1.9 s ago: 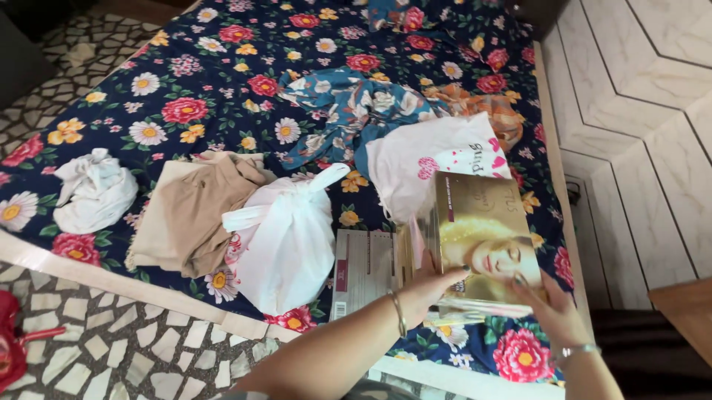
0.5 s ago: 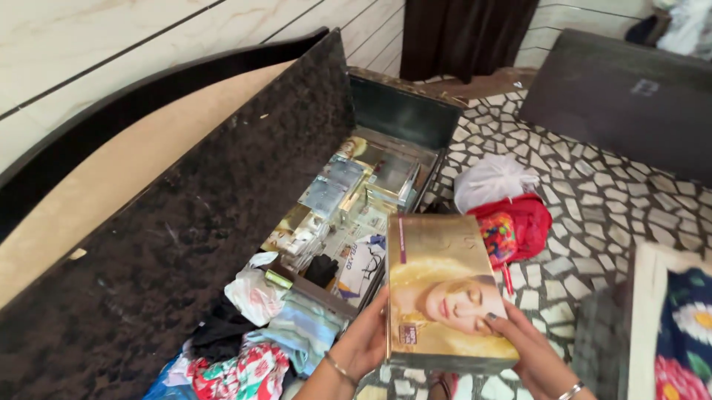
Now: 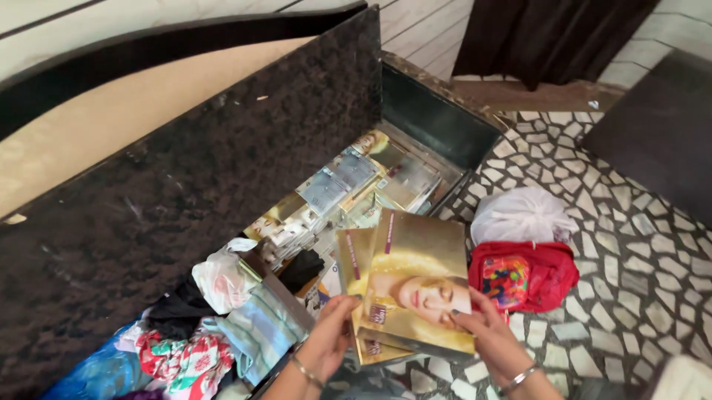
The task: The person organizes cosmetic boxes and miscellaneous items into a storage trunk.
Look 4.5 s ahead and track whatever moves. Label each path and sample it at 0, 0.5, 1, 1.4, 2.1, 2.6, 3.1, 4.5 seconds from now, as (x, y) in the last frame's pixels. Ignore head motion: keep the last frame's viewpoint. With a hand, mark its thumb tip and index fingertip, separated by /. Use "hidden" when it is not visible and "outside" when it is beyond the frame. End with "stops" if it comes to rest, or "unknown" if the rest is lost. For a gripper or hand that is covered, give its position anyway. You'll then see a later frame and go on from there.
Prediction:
gold facial kit box: (419, 282) (397, 209) (398, 185) (425, 168) (423, 174) (433, 190) (439, 216) (444, 239)
gold facial kit box: (358, 291) (340, 231) (356, 219) (369, 193) (361, 211) (353, 195) (349, 176) (366, 158)
left hand: (355, 299)/(355, 300) (337, 225)/(332, 228) (355, 213)/(344, 211) (369, 185)/(358, 181) (361, 206)/(348, 200) (342, 177)/(336, 175) (358, 181)/(335, 165) (372, 164)/(379, 147)
right hand: (459, 317)/(462, 291) (430, 227)/(437, 219) (408, 196)/(419, 185) (426, 178)/(440, 169) (423, 166)/(428, 164) (457, 191)/(456, 184) (472, 222)/(466, 218) (474, 254)/(473, 242)

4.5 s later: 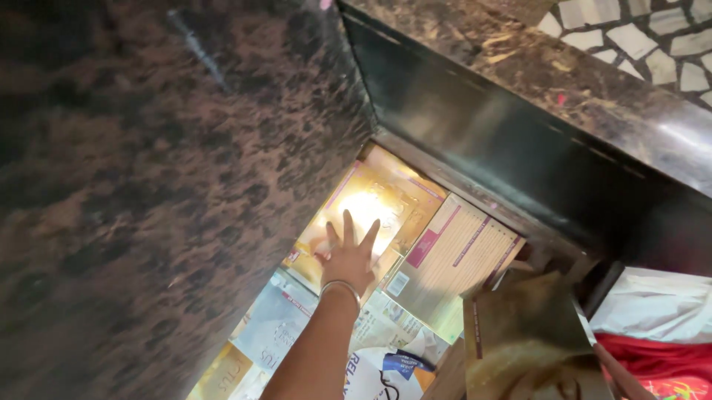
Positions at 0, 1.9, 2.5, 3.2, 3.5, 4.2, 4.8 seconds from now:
gold facial kit box: (528, 342) (470, 357) (502, 288) stops
left hand: (370, 270)/(379, 219) outside/(429, 377) (471, 370)/(467, 351) (401, 314)/(408, 318) (399, 303)/(428, 297) (385, 318)/(389, 317) (309, 339)/(302, 350)
right hand: (593, 373)/(586, 338) (512, 322)/(492, 317) (511, 339)/(513, 328) (504, 338)/(499, 328) (501, 340)/(495, 328) (498, 371)/(490, 347) (474, 384)/(464, 365)

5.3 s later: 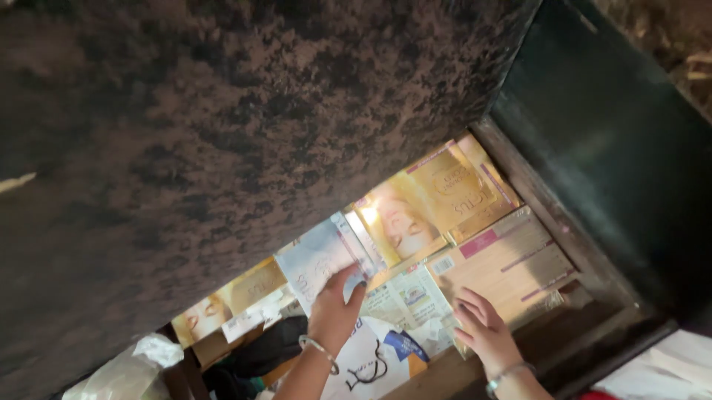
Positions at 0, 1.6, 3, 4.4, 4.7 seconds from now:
gold facial kit box: (421, 208) hidden (380, 344) (403, 308) (402, 308)
left hand: (361, 284)/(357, 268) (343, 328)/(333, 302) (325, 343)/(335, 356) (367, 342)/(366, 339) (377, 346)/(357, 336)

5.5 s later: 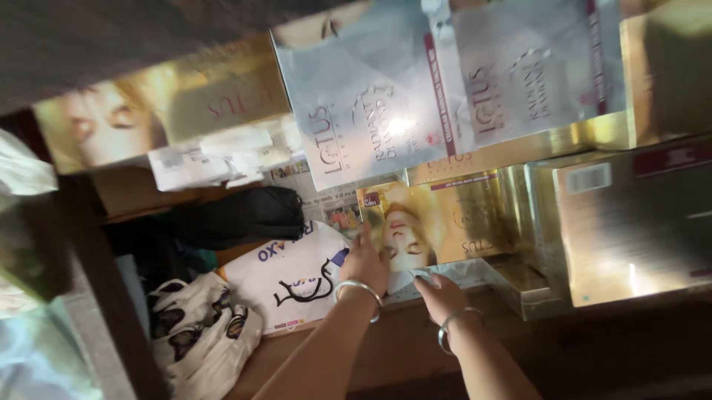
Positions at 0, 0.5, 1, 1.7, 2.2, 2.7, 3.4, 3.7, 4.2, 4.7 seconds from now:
gold facial kit box: (432, 224) (457, 213) stops
left hand: (387, 253)/(362, 225) outside/(436, 356) unknown
right hand: (417, 281)/(435, 274) outside unknown

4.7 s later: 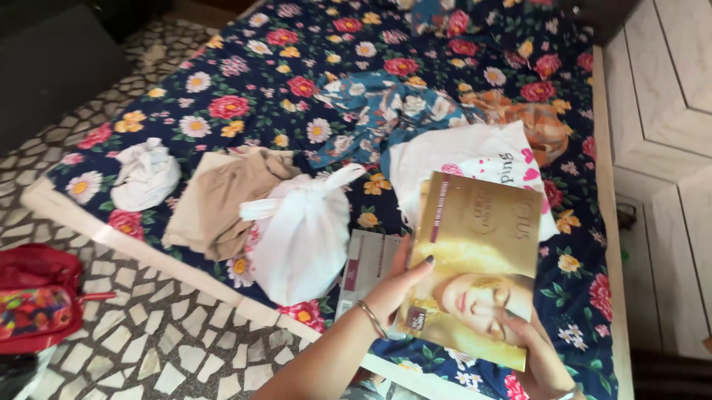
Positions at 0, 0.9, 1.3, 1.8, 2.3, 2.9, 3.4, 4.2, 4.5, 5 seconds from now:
stack of gold facial kit boxes: (472, 267) outside outside outside outside outside outside outside stops
left hand: (428, 264)/(417, 237) outside outside outside outside outside outside outside outside outside
right hand: (511, 316)/(503, 289) outside outside outside outside outside outside outside outside outside

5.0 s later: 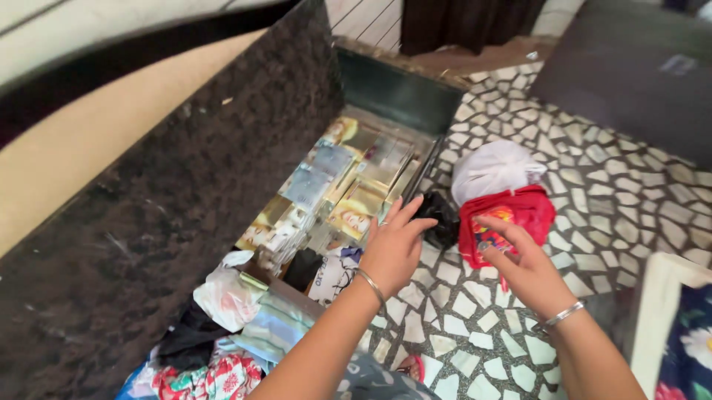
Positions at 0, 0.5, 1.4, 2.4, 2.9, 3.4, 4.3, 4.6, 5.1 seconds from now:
stack of boxes with pink kit on top: hidden hidden hidden hidden hidden outside (376, 283) (337, 240) (337, 194)
left hand: (418, 241)/(432, 223) outside unknown
right hand: (483, 252)/(479, 222) outside unknown

